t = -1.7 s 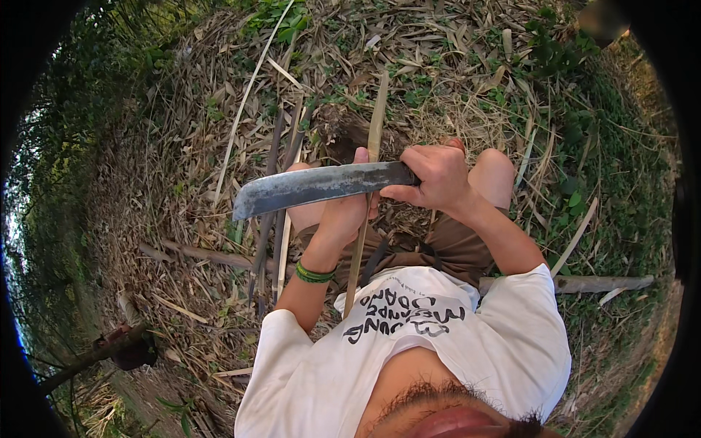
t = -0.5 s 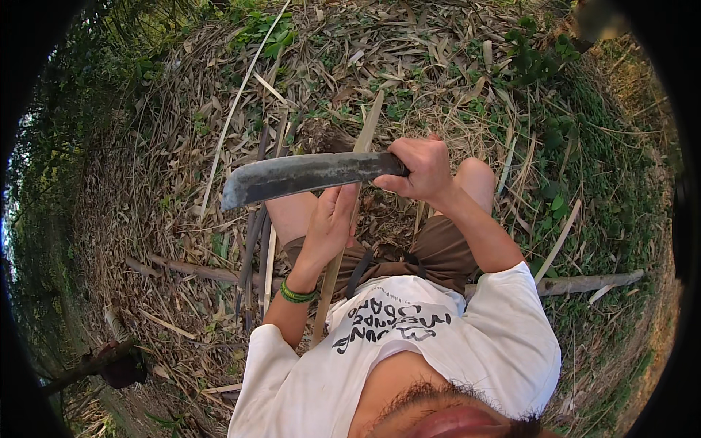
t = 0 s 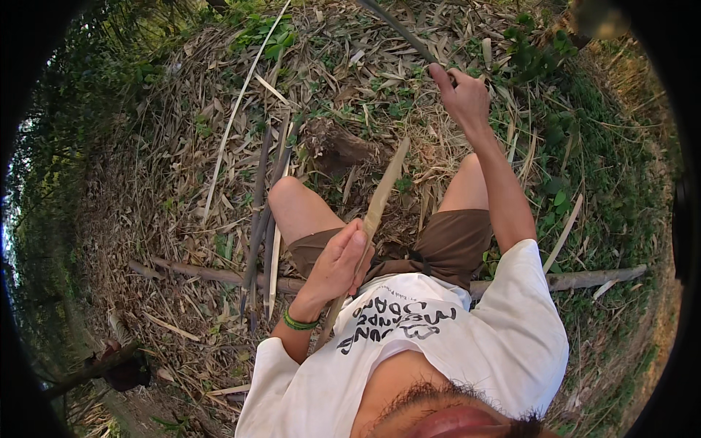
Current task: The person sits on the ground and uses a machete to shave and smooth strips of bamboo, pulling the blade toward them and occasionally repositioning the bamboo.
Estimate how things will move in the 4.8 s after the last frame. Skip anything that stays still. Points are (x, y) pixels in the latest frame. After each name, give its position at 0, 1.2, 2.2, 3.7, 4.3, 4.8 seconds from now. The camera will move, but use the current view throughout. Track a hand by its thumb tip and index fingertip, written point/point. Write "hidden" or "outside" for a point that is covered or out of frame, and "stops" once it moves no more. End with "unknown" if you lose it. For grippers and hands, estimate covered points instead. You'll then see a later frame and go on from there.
machete with reddish handle: (414, 43) (389, 62) (326, 185) (429, 33) (365, 74) (420, 36)
wide pointed bamboo strip: (361, 243) (331, 221) (344, 221) (350, 256) (345, 224) (351, 217)
left hand: (356, 221)/(365, 240) (322, 192)/(339, 216) (335, 178)/(351, 212) (336, 225)/(350, 264) (338, 175)/(353, 202) (337, 249)/(344, 262)
right hand: (423, 81)/(445, 96) (417, 102)/(425, 109) (359, 193)/(396, 168) (434, 58)/(458, 83) (352, 118)/(359, 121) (403, 56)/(401, 71)

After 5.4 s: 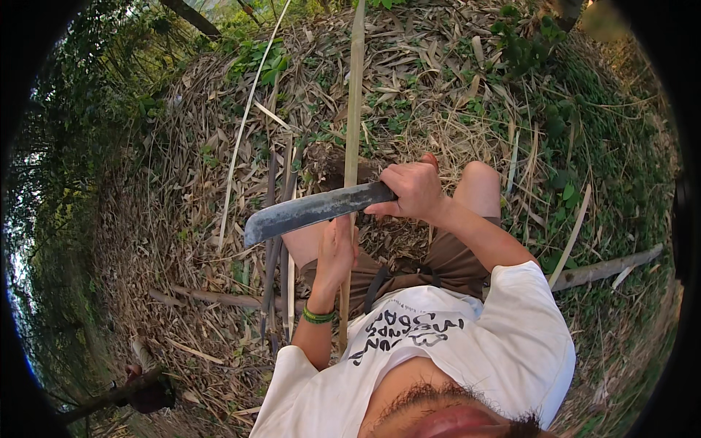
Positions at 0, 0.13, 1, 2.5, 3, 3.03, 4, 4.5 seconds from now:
machete with reddish handle: (340, 201) (345, 195) (326, 204) (417, 55) (416, 57) (417, 58) (401, 41) (347, 148)
wide pointed bamboo strip: (350, 175) (350, 173) (340, 179) (361, 182) (353, 194) (353, 194) (361, 222) (347, 209)
left hand: (340, 210)/(358, 235) (341, 208)/(358, 237) (328, 205)/(344, 235) (325, 192)/(358, 201) (348, 178)/(363, 197) (352, 178)/(363, 197) (360, 220)/(367, 233) (353, 200)/(357, 213)
right hand: (366, 213)/(393, 185) (371, 204)/(398, 173) (354, 200)/(386, 180) (378, 110)/(387, 119) (432, 104)/(402, 120) (431, 107)/(402, 120) (416, 78)/(436, 90) (392, 166)/(417, 144)

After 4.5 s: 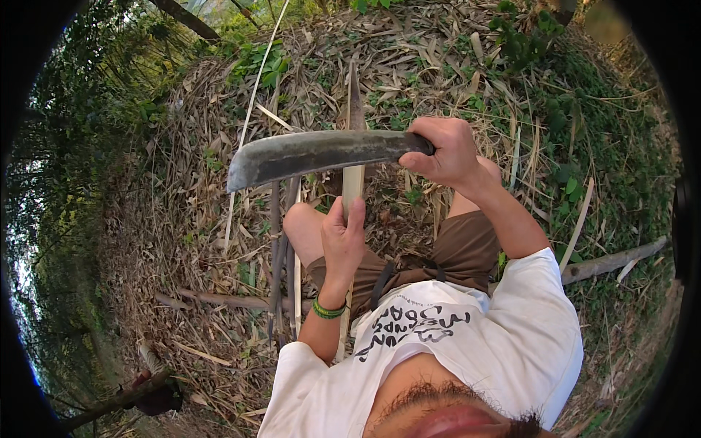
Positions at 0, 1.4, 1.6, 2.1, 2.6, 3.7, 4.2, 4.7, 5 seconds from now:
machete with reddish handle: (350, 148) (344, 172) (374, 58) (350, 69) (328, 182) (362, 93) (332, 139) (336, 138) (314, 147)
wide pointed bamboo strip: (353, 208) (355, 225) (361, 257) (326, 240) (345, 234) (117, 310) (194, 274) (211, 275) (189, 276)
left hand: (358, 199)/(362, 212) (350, 229)/(360, 253) (352, 255)/(361, 276) (303, 232)/(329, 266) (335, 239)/(350, 263) (94, 411)/(110, 398) (112, 367)/(132, 354) (152, 409)/(148, 380) (139, 378)/(152, 341)
right hand: (396, 164)/(419, 142) (374, 179)/(410, 148) (406, 91)/(433, 96) (385, 108)/(383, 130) (360, 191)/(395, 158) (355, 145)/(352, 150) (327, 167)/(330, 176) (314, 153)/(316, 161) (304, 163)/(306, 172)

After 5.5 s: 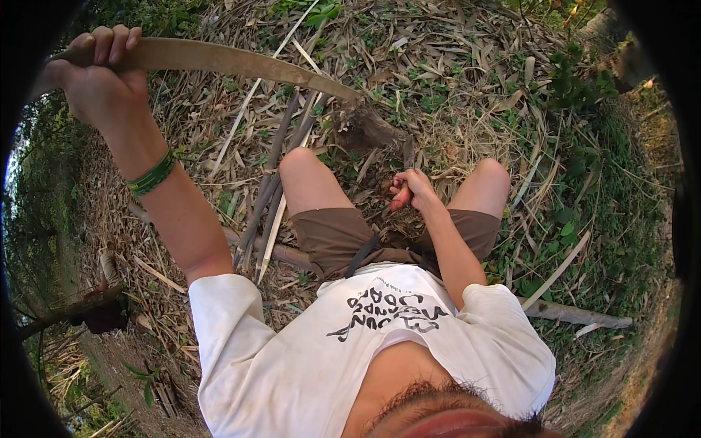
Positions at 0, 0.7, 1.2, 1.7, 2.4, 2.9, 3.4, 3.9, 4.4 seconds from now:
machete with reddish handle: (409, 159) (397, 118) (403, 101) (383, 125) (382, 127) (379, 122) (382, 128) (383, 134) (379, 140)
wide pointed bamboo strip: (181, 55) (219, 44) (187, 46) (237, 31) (271, 29) (254, 18) (236, 35) (171, 116) (167, 132)
right hand: (399, 173)/(405, 168) (396, 146)/(401, 153) (404, 122)/(409, 130) (393, 128)/(395, 137) (376, 134)/(380, 141) (373, 134)/(378, 141) (381, 140)/(385, 146) (377, 147)/(381, 153) (374, 150)/(380, 156)

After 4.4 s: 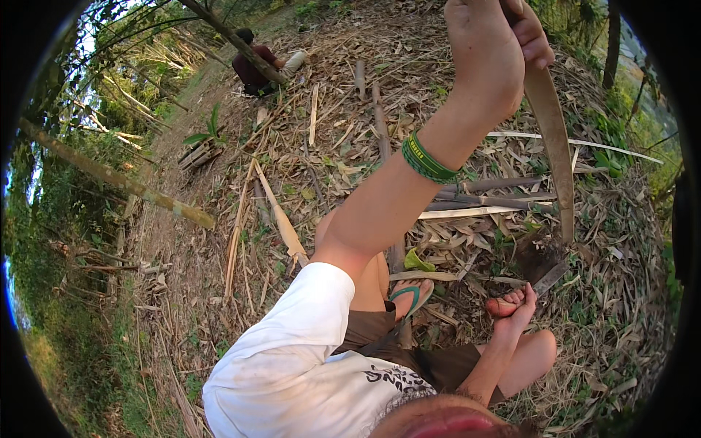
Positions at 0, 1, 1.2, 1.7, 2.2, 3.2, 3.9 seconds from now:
machete with reddish handle: (541, 285) (556, 283) (552, 280) (554, 284) (567, 298) (651, 279) (647, 278)
wide pointed bamboo strip: (542, 96) (600, 101) (594, 104) (594, 135) (590, 127) (560, 131) (559, 141)
right hand: (530, 284)/(527, 292) (546, 281)/(541, 287) (543, 278)/(539, 283) (542, 283)/(537, 288) (544, 300)/(541, 304) (624, 284)/(603, 270) (626, 284)/(599, 271)

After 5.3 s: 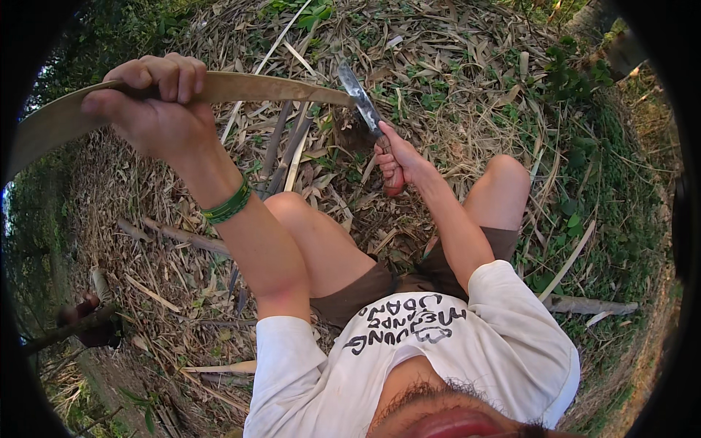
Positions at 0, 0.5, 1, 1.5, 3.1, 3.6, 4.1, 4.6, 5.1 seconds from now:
machete with reddish handle: (369, 114) (375, 105) (421, 30) (374, 62) (409, 82) (363, 104) (388, 43) (370, 110) (366, 110)
wide pointed bamboo strip: (214, 87) (223, 85) (228, 80) (231, 82) (235, 67) (215, 100) (242, 43) (252, 30) (264, 35)
left hand: (78, 135)/(146, 83) (77, 137)/(148, 79) (80, 130)/(153, 74) (86, 130)/(163, 82) (96, 137)/(158, 90) unknown
right hand: (378, 126)/(379, 155) (385, 123)/(387, 147) (412, 71)/(393, 93) (385, 97)/(394, 122) (410, 92)/(405, 119) (370, 128)/(373, 155) (398, 65)/(392, 105) (383, 121)/(385, 149) (374, 126)/(377, 153)

